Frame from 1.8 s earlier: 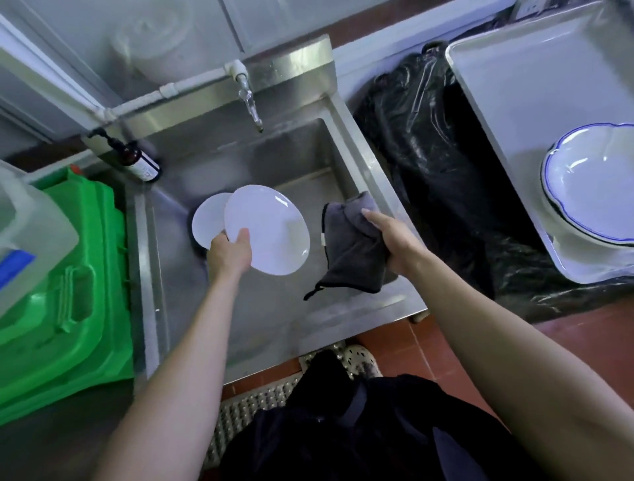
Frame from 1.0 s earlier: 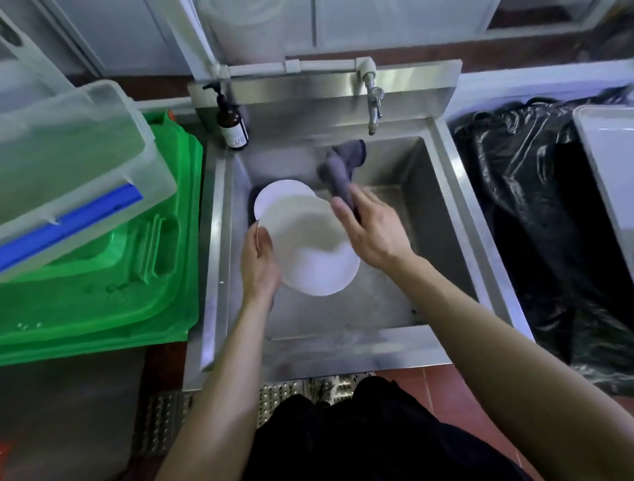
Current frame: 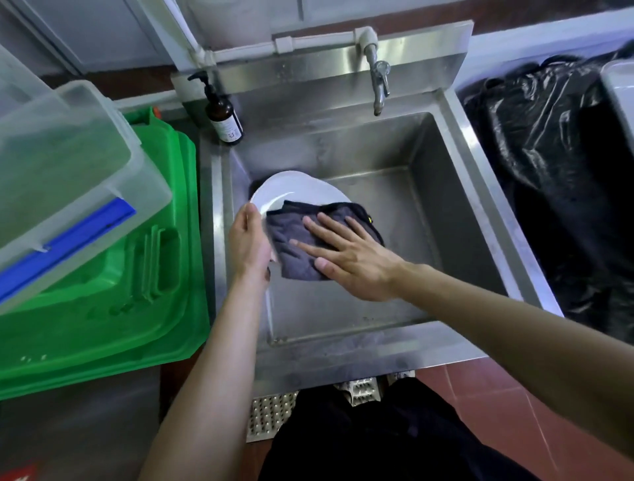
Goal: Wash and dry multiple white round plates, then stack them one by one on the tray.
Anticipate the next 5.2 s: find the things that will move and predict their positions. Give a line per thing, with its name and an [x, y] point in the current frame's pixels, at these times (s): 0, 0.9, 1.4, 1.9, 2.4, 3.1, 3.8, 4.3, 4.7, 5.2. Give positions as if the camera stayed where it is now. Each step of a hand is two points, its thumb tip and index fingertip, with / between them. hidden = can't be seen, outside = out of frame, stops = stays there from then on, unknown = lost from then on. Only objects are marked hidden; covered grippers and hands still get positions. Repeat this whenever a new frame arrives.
white round plate: [308, 227] [304, 191] [334, 237] [361, 205] [380, 185] [372, 170] [369, 180] [386, 187] [391, 203] [394, 206]
gray and yellow cloth: [319, 238] [344, 216] [363, 186] [404, 213] [416, 209] [393, 187] [428, 145] [385, 179] [394, 195] [397, 202]
left hand: [251, 199]/[266, 201] [256, 194]/[257, 185] [318, 161]/[314, 202] [326, 189]/[335, 202] [337, 163]/[352, 180] [325, 160]/[343, 178] [323, 160]/[337, 181] [336, 154]/[347, 183] [351, 162]/[354, 194] [389, 189]/[365, 183]
right hand: [319, 259]/[297, 237] [336, 215]/[347, 205] [348, 184]/[352, 177] [393, 212]/[402, 205] [406, 199]/[409, 202] [388, 203]/[372, 177] [441, 159]/[447, 136] [445, 150]/[440, 153] [427, 174]/[425, 194] [431, 179]/[419, 187]

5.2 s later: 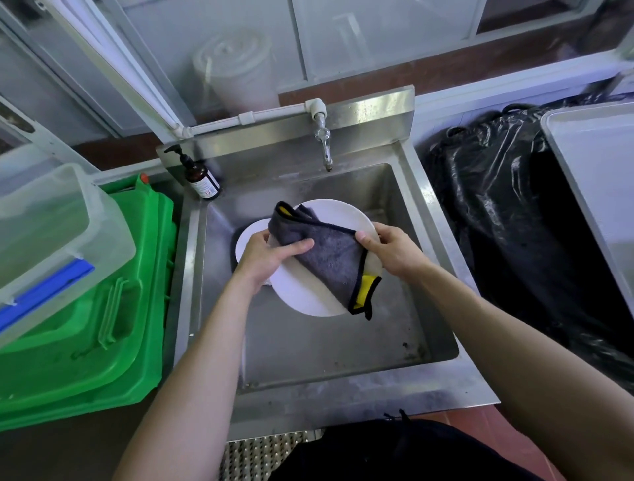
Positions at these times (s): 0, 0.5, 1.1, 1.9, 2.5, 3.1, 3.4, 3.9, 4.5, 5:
white round plate: [325, 258] [336, 268] [333, 248] [328, 243] [321, 248] [322, 212] [304, 253] [303, 226] [309, 244] [288, 259]
gray and yellow cloth: [327, 254] [326, 298] [300, 315] [326, 242] [341, 243] [318, 247] [313, 240] [307, 248] [283, 247] [288, 235]
left hand: [313, 244]/[300, 237] [313, 271]/[324, 260] [277, 292]/[310, 254] [330, 224]/[311, 200] [354, 242]/[354, 200] [337, 243]/[309, 215] [318, 216]/[312, 195] [324, 242]/[301, 215] [286, 214]/[275, 214] [280, 193]/[271, 194]
right hand: [358, 232]/[352, 239] [359, 266]/[354, 268] [368, 240]/[366, 243] [359, 231]/[356, 214] [360, 242]/[354, 219] [357, 216]/[357, 200] [337, 240]/[335, 221] [335, 227]/[337, 210] [345, 239]/[344, 223] [318, 245]/[316, 223]

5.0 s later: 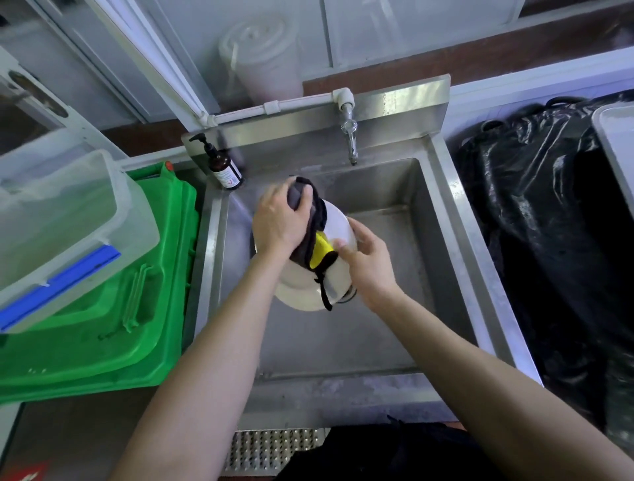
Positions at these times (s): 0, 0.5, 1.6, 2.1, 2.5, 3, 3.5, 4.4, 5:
white round plate: [309, 255] [329, 212] [313, 240] [325, 235] [361, 209] [550, 263] outside outside outside
gray and yellow cloth: [309, 230] [286, 241] [296, 228] [307, 238] [356, 240] [448, 339] [494, 378] [466, 387] [466, 387]
left hand: [304, 187]/[294, 188] [288, 227]/[288, 233] [329, 218]/[321, 188] [359, 238]/[358, 208] [367, 268]/[384, 238] [424, 348]/[457, 344] [491, 410]/[527, 387] [627, 200]/[623, 197] [603, 186]/[595, 176]
right hand: [340, 243]/[339, 220] [354, 238]/[324, 230] [366, 218]/[353, 214] [377, 224]/[360, 221] [422, 217]/[405, 209] outside/[622, 278] outside outside outside

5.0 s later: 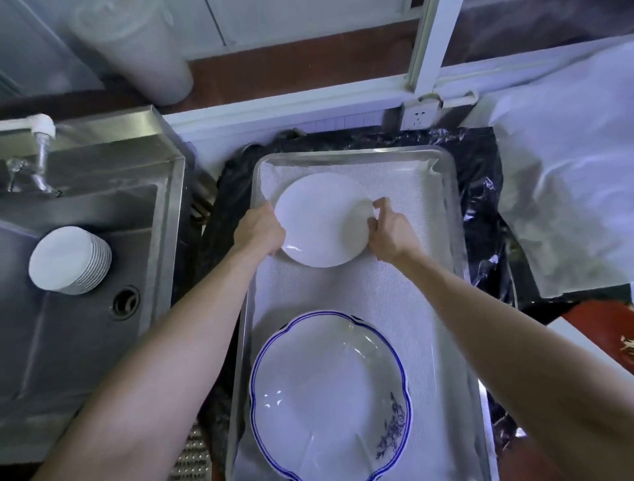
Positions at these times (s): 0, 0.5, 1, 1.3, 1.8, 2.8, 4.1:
white round plate: [61, 258] [61, 258] [61, 258] [61, 258] [61, 258] [22, 254] outside
left hand: [264, 234]/[268, 222] [249, 227]/[248, 221] outside outside [19, 298]/[14, 300] outside outside
right hand: [375, 216]/[377, 210] [342, 220]/[351, 204] [66, 366]/[79, 343] [28, 362]/[43, 357] [71, 265]/[80, 264] [64, 246]/[73, 245] [20, 329]/[46, 312]

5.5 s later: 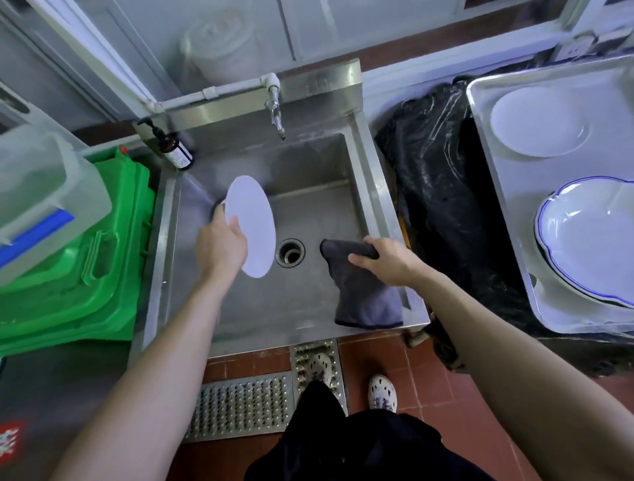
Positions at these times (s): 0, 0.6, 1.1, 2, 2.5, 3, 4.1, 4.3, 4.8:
gray and yellow cloth: [363, 286] [249, 159] [240, 241] [214, 203] [254, 208] [286, 218] [287, 187] [290, 207] [275, 198]
white round plate: [250, 226] [243, 221] [226, 231] [222, 220] [193, 204] [231, 187] [259, 210] [236, 193] [235, 223]
left hand: [229, 219]/[225, 217] [183, 217]/[209, 222] [165, 230]/[195, 236] [165, 213]/[187, 214] [147, 213]/[160, 210] [193, 196]/[194, 187] [210, 204]/[222, 202] [202, 202]/[202, 195] [212, 169]/[213, 199]
right hand: [350, 256]/[369, 259] [231, 197]/[242, 181] [209, 255]/[200, 229] [174, 206]/[180, 182] [210, 194]/[237, 186] [270, 183]/[277, 208] [242, 168]/[268, 173] [260, 188]/[274, 189] [228, 183]/[240, 180]

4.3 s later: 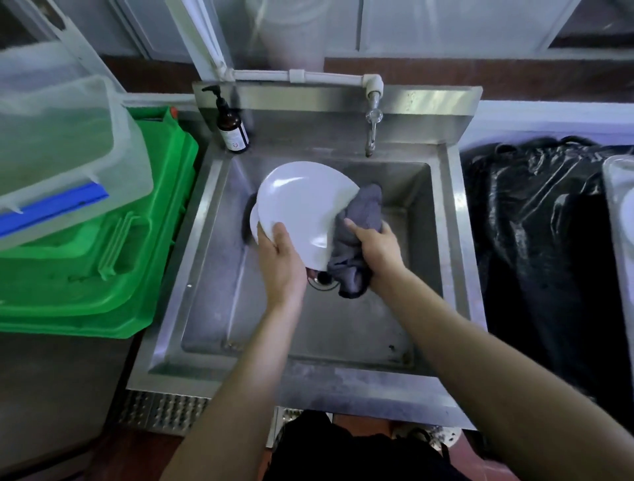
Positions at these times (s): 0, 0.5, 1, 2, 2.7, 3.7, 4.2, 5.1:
gray and yellow cloth: [356, 238] [344, 228] [328, 261] [333, 192] [341, 199] [344, 170] [288, 165] [290, 230]
white round plate: [311, 216] [306, 256] [302, 218] [321, 238] [328, 207] [326, 248] [280, 234] [275, 200]
left hand: [277, 224]/[274, 210] [302, 188]/[290, 222] [271, 227]/[284, 238] [267, 214]/[289, 242] [299, 170]/[309, 205] [319, 247]/[290, 195] [270, 230]/[245, 178] [264, 198]/[231, 159]
right hand: [344, 219]/[354, 221] [316, 210]/[327, 207] [322, 241]/[337, 242] [351, 230]/[327, 201] [346, 233]/[351, 214] [359, 204]/[350, 177] [313, 198]/[296, 169] [301, 263]/[279, 228]

